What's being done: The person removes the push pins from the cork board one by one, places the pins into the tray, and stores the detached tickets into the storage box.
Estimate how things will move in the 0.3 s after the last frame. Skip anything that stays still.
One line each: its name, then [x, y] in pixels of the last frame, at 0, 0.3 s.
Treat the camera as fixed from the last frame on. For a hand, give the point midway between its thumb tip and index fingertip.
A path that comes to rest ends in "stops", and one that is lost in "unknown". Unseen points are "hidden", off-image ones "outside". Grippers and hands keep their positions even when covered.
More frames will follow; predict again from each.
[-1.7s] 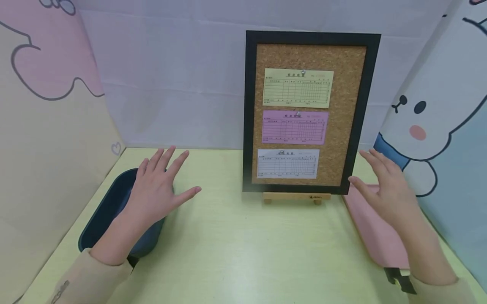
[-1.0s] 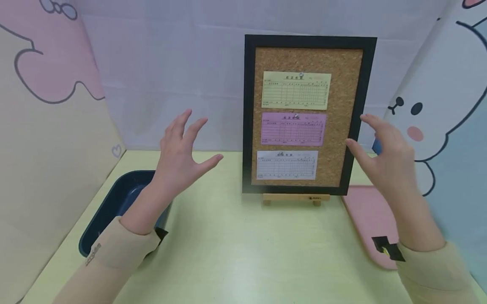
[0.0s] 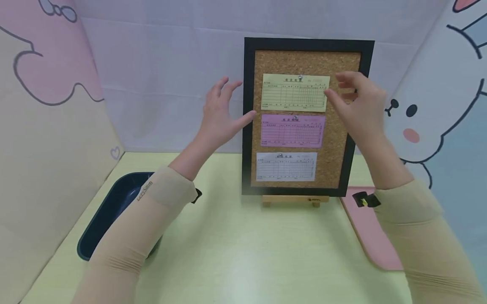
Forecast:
left hand: [247, 97] [260, 88]
right hand: [330, 83] [319, 74]

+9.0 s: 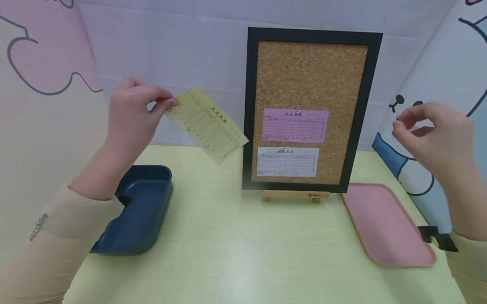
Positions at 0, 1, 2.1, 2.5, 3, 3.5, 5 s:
yellow ticket: hidden [162, 158] [139, 195] [137, 205] [144, 206] stops
push pin: [395, 121] [387, 160] [379, 191] [373, 204] [370, 209] [371, 212] [373, 213]
left hand: [175, 101] [137, 130] [130, 165] [131, 176] [134, 183] [136, 185] [160, 151]
right hand: [397, 123] [389, 160] [379, 191] [371, 204] [368, 211] [370, 214] [383, 184]

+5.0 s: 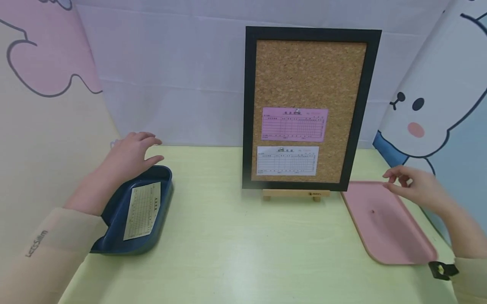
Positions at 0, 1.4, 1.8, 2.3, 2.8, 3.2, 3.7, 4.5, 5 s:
left hand: [160, 152] [210, 131] [227, 131] [245, 133] [255, 136] [261, 136] [266, 135] [267, 119] [269, 121]
right hand: [383, 182] [356, 135] [336, 123] [312, 115] [297, 114] [296, 110] stops

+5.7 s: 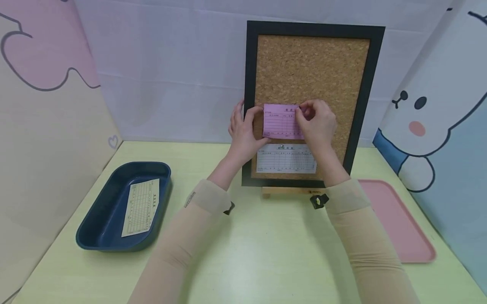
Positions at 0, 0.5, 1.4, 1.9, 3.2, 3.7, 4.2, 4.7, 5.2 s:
left hand: [265, 124] [266, 134] [262, 129] stops
right hand: [298, 106] [299, 107] [300, 107] [299, 107] [299, 107] [298, 107] [299, 108] [300, 107] [310, 105]

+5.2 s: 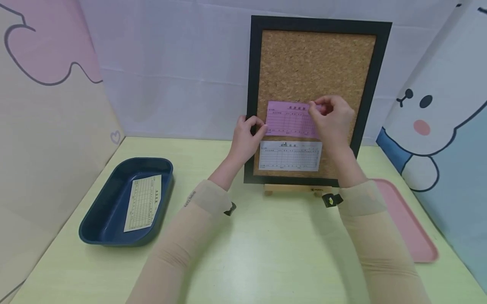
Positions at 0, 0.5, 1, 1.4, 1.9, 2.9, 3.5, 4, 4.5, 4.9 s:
pink ticket: [298, 119] [290, 120] [277, 121] [267, 123] [258, 131] [222, 148] [192, 160] [171, 163] [153, 174] [142, 185]
push pin: [313, 103] [316, 102] [330, 103] [345, 105] [361, 113] [389, 135] [396, 153] [397, 166] [396, 180] [395, 187]
left hand: [265, 127] [255, 128] [244, 126] [233, 124] [223, 125] [185, 133] [160, 136] [138, 139] [127, 150] [123, 155]
right hand: [313, 102] [319, 102] [333, 102] [348, 104] [365, 113] [393, 137] [399, 155] [400, 168] [397, 181] [395, 188]

